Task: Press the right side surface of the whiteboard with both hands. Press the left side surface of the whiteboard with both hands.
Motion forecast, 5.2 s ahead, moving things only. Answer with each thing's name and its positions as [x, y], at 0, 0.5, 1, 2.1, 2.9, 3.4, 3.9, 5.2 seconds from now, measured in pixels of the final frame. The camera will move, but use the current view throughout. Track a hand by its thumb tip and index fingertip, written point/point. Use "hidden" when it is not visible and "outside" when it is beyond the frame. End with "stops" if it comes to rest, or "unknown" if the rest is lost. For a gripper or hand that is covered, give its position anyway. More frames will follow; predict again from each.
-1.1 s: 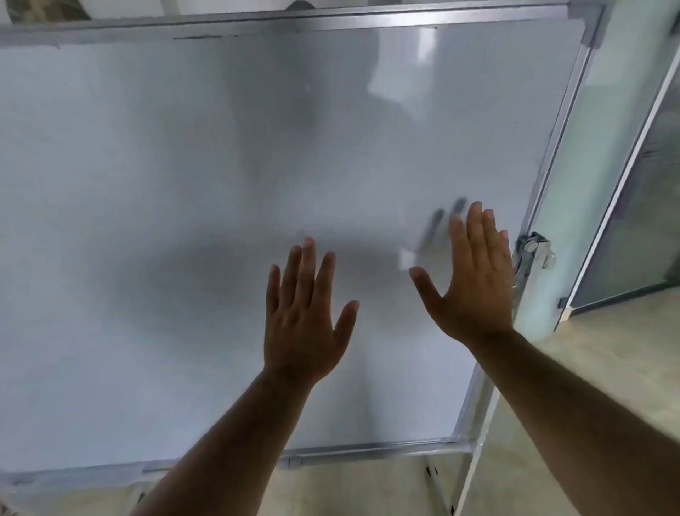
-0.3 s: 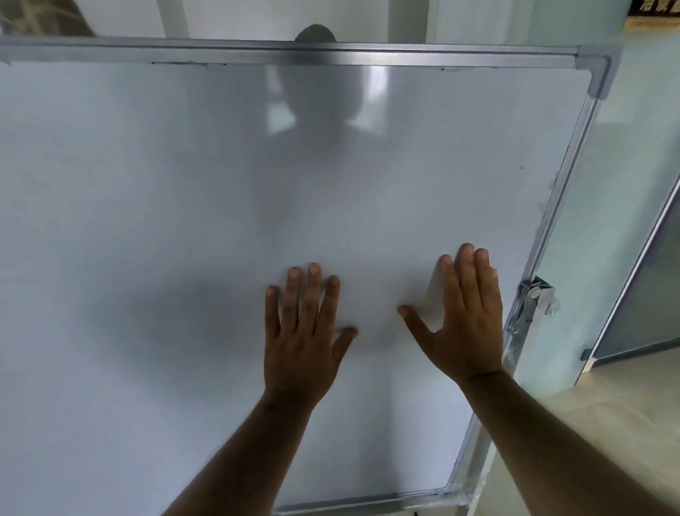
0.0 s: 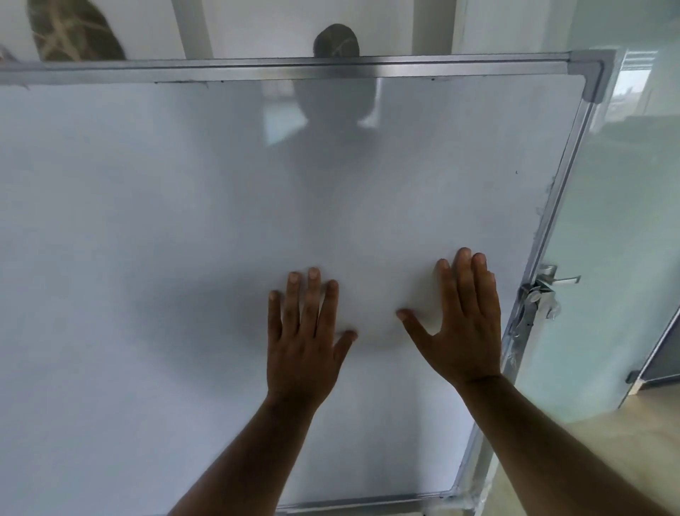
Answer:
metal-framed whiteboard on a rolling stand: [202, 303] [215, 290] [217, 286] [20, 303] outside outside [30, 275] [253, 270]
left hand: [350, 323]/[320, 279] [346, 301]/[323, 258] [338, 290]/[321, 247] outside outside outside outside [23, 287]/outside
right hand: [406, 303]/[451, 260] [393, 279]/[433, 239] [389, 266]/[423, 227] outside outside outside outside [45, 281]/[42, 237]

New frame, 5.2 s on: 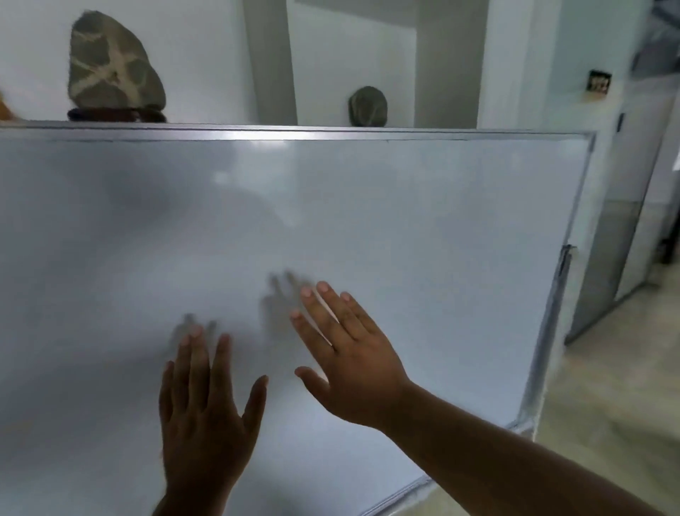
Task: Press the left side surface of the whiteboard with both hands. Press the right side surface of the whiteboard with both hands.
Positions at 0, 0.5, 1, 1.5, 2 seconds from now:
metal-framed whiteboard on a rolling stand: [244, 335] [244, 335] [244, 335] [427, 250] [416, 239]
left hand: [259, 376]/[216, 334] [473, 325]/[454, 282] [536, 290]/[519, 259] [510, 282]/[506, 253] [469, 265]/[463, 241]
right hand: [299, 357]/[301, 300] [538, 318]/[561, 273] [555, 286]/[582, 250] [519, 257]/[540, 229] [478, 247]/[492, 221]

